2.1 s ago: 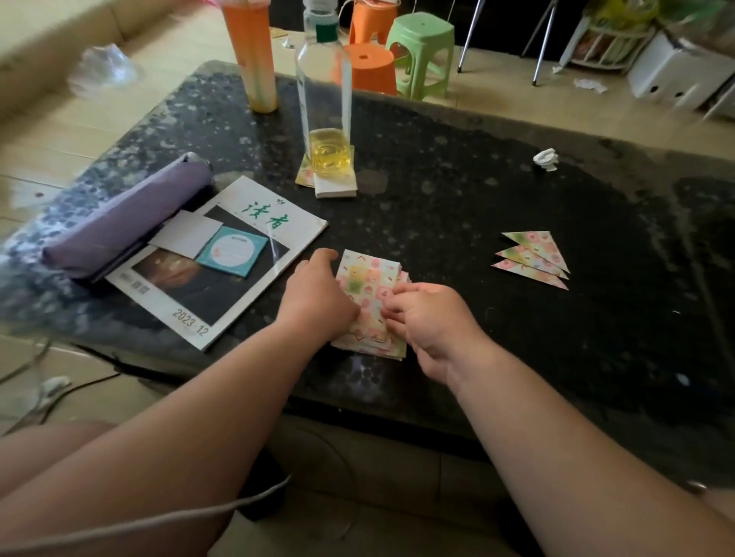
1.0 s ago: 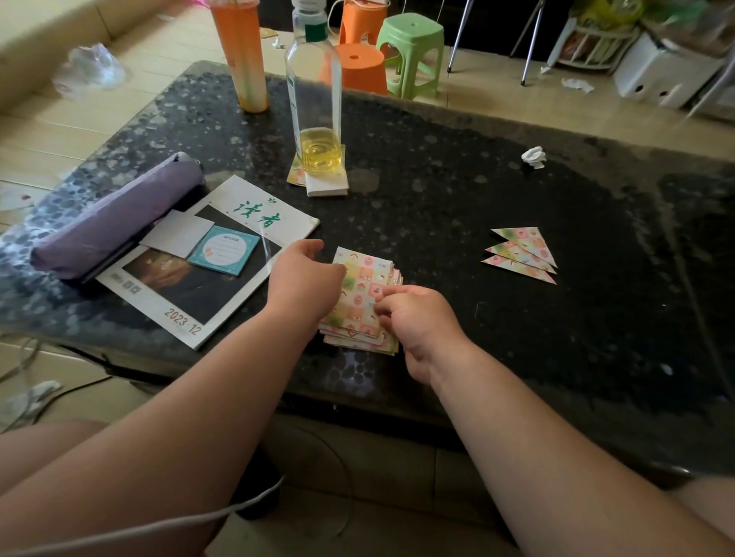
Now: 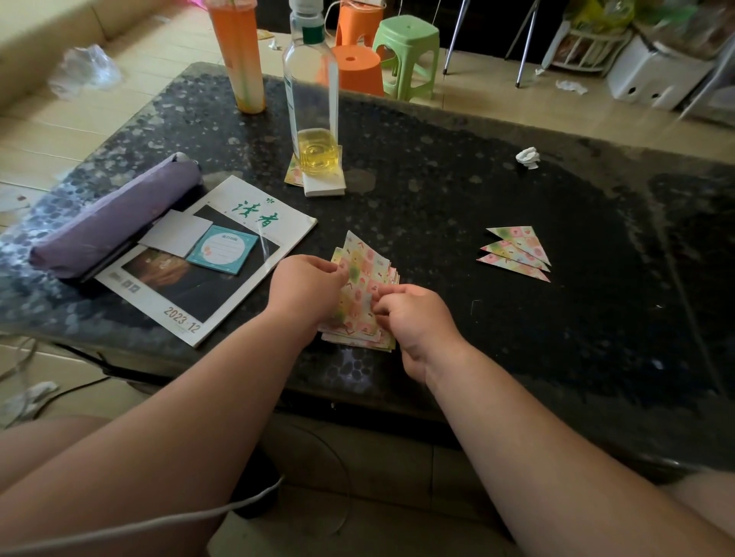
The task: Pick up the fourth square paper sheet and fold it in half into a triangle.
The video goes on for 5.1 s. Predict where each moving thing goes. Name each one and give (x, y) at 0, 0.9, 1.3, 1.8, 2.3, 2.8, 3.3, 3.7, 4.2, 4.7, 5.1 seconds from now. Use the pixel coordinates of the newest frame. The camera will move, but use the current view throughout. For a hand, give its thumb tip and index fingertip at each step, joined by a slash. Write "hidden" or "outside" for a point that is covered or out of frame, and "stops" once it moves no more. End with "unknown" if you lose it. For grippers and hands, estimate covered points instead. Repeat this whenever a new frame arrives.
pastel patterned paper sheet with white back: (361, 284) (371, 277) (406, 282) (496, 295) (494, 342) (493, 334) (488, 332) (484, 328) stops
left hand: (347, 261)/(343, 265) (356, 261)/(332, 251) (329, 251)/(315, 248) (457, 331)/(476, 266) (469, 356)/(464, 353) (479, 382)/(480, 315) (496, 437)/(480, 366) (495, 422)/(476, 350) (497, 411)/(478, 345) (499, 409)/(483, 345) (502, 415)/(481, 348)
right hand: (378, 302)/(368, 286) (391, 262)/(389, 270) (433, 266)/(430, 272) (521, 310)/(516, 312) (500, 375)/(493, 380) (491, 346)/(497, 314) (495, 344)/(497, 327) (488, 336)/(492, 325) (488, 335)/(488, 335) stops

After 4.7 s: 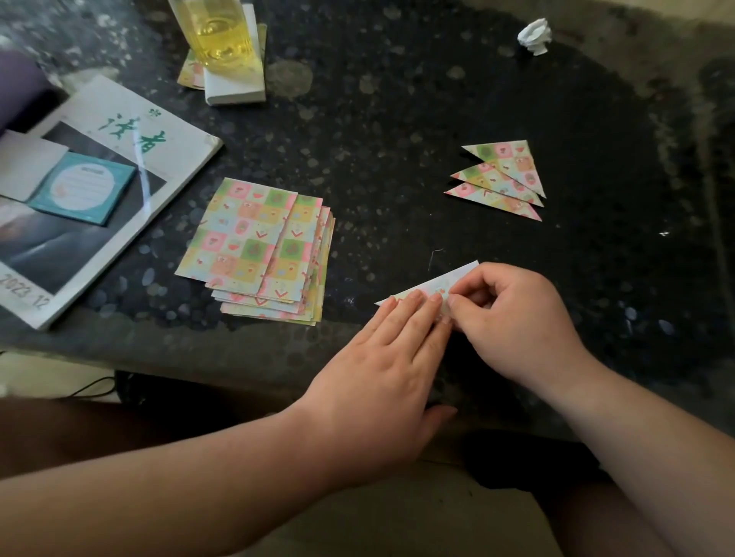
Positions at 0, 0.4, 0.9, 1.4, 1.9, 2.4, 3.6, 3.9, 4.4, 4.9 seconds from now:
pastel patterned paper sheet with white back: (440, 288) (437, 290) (439, 289) (439, 289) (441, 293) (442, 291) (438, 291) (437, 294) (435, 301) (437, 304)
left hand: (450, 399)/(440, 312) (453, 406)/(437, 316) (452, 401)/(436, 314) (453, 400)/(438, 313) (456, 399)/(440, 312) (457, 399)/(442, 309) (459, 401)/(444, 308) (460, 402)/(442, 313) (466, 409)/(431, 299) (460, 411)/(416, 296)
right hand: (449, 295)/(450, 298) (448, 297)/(449, 301) (448, 296)/(449, 301) (447, 292)/(450, 300) (447, 293)/(436, 268) (446, 291)/(437, 274) (439, 287)/(448, 272) (445, 285)/(430, 271) (462, 314)/(440, 282) (470, 320)/(443, 282)

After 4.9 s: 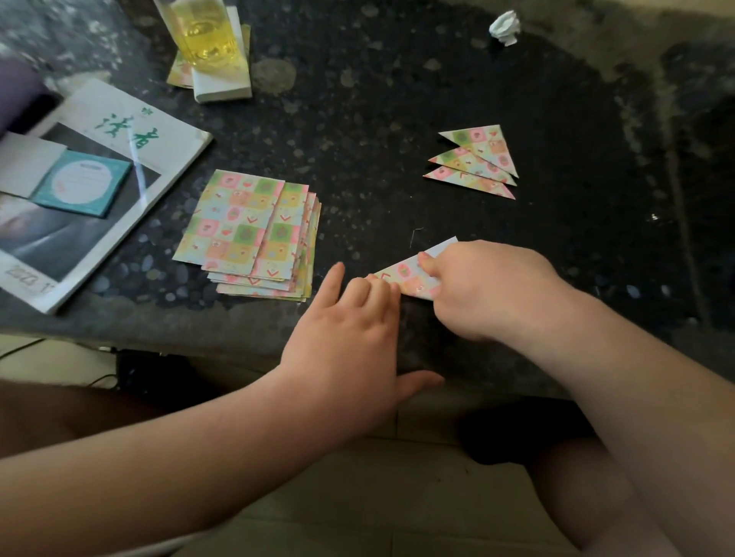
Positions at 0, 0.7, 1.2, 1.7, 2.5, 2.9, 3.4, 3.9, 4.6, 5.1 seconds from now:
pastel patterned paper sheet with white back: (417, 276) (421, 273) (427, 281) (430, 282) (437, 277) (447, 285) (435, 266) (421, 269) (448, 285) (437, 283)
left hand: (440, 368)/(397, 269) (475, 434)/(440, 301) (437, 405)/(410, 272) (423, 409)/(416, 287) (432, 406)/(414, 276) (437, 374)/(416, 279) (411, 284)/(381, 283) (363, 274)/(343, 282) (419, 266)/(413, 261) (423, 271)/(425, 255)
right hand: (448, 289)/(423, 258) (441, 254)/(425, 249) (446, 260)/(427, 254) (446, 273)/(425, 270) (435, 304)/(446, 314) (507, 324)/(514, 333) (420, 290)/(432, 304) (411, 293)/(427, 303) (471, 247)/(490, 231) (456, 255)/(455, 228)

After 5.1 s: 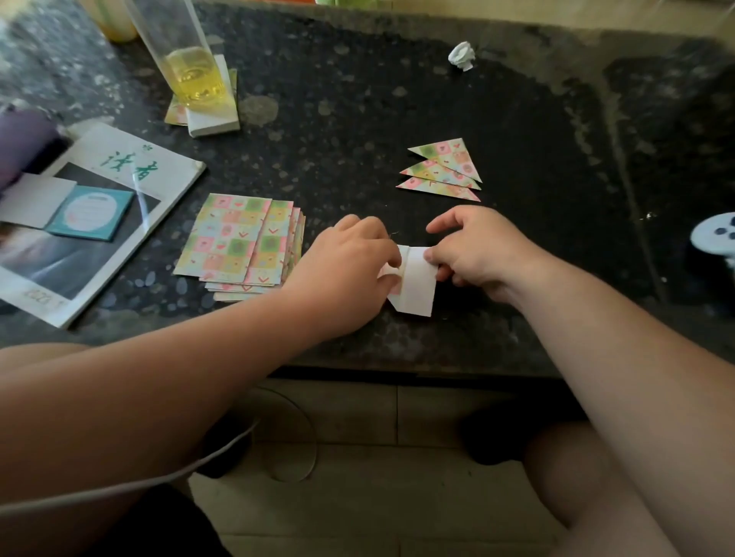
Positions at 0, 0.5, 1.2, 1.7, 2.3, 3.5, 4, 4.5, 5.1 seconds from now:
pastel patterned paper sheet with white back: (413, 279) (393, 247) (387, 251) stops
left hand: (398, 267)/(400, 254) (380, 267)/(381, 262) (363, 295)/(387, 265) (355, 304)/(378, 261) (351, 313)/(379, 278) (354, 316)/(377, 262) (353, 316)/(379, 271) (354, 315)/(379, 267) (353, 320)/(383, 276)
right hand: (428, 253)/(426, 229) (438, 258)/(430, 244) (400, 283)/(399, 282) (391, 292)/(389, 290) (389, 278)/(392, 283) (388, 317)/(390, 280) (393, 282)/(395, 287) (392, 284)/(395, 287) (382, 273)/(388, 282)

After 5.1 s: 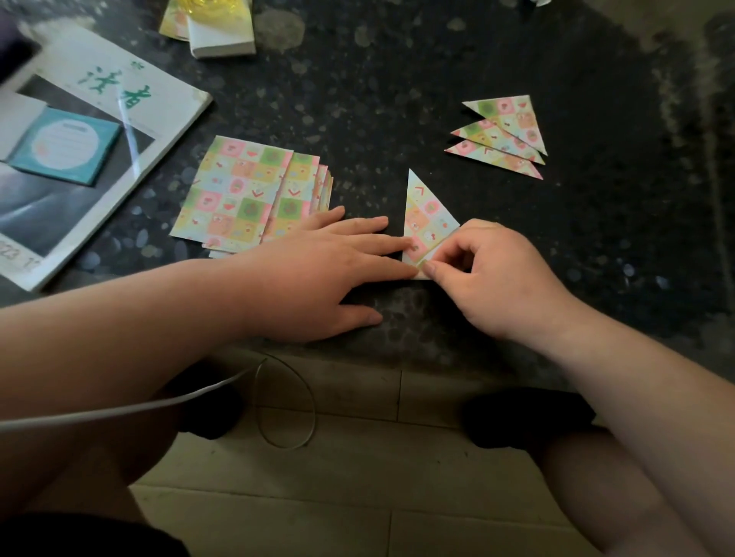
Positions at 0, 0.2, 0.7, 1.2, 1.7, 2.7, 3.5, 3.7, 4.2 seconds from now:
left hand: (386, 314)/(425, 263) (391, 329)/(434, 265) (393, 331)/(434, 257) (391, 342)/(430, 265) (390, 349)/(420, 257) (418, 248)/(417, 248) (417, 265)/(417, 249) (421, 264)/(418, 246) (423, 264)/(417, 246)
right hand: (422, 258)/(430, 270) (424, 256)/(434, 268) (428, 266)/(442, 283) (435, 261)/(439, 281) (430, 258)/(434, 286) (428, 255)/(431, 278) stops

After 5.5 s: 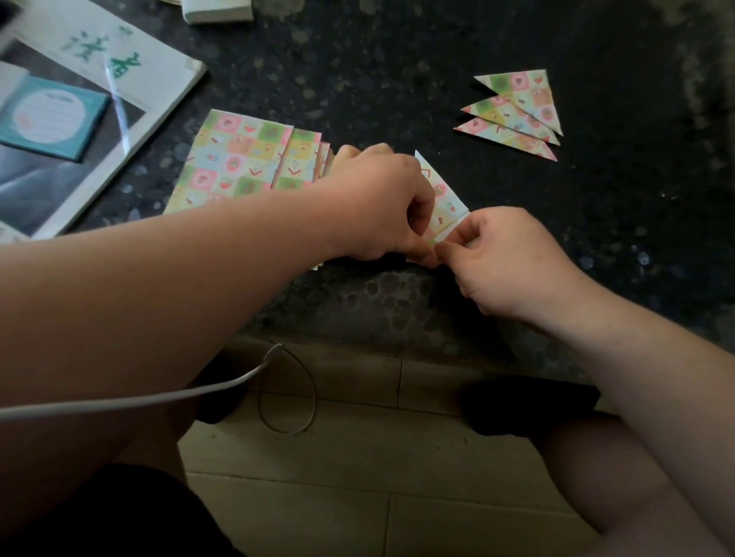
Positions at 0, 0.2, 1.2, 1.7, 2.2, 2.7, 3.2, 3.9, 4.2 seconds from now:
pastel patterned paper sheet with white back: (443, 215) (442, 213) (443, 214) (445, 220) (446, 220) (452, 176) (545, 118) (510, 101) (456, 68)
left hand: (446, 252)/(409, 226) (450, 255)/(410, 228) (427, 249)/(413, 242) (423, 253)/(411, 244) (402, 247)/(423, 243) (439, 183)/(420, 156) (479, 186)/(484, 203) (447, 181)/(474, 208) (392, 138)/(411, 161)
right hand: (432, 239)/(437, 262) (444, 237)/(445, 242) (429, 261)/(447, 277) (459, 269)/(471, 280) (459, 199)/(484, 191) (457, 206)/(464, 197) (535, 170)/(501, 161) (473, 205)/(478, 219) (518, 176)/(508, 195)

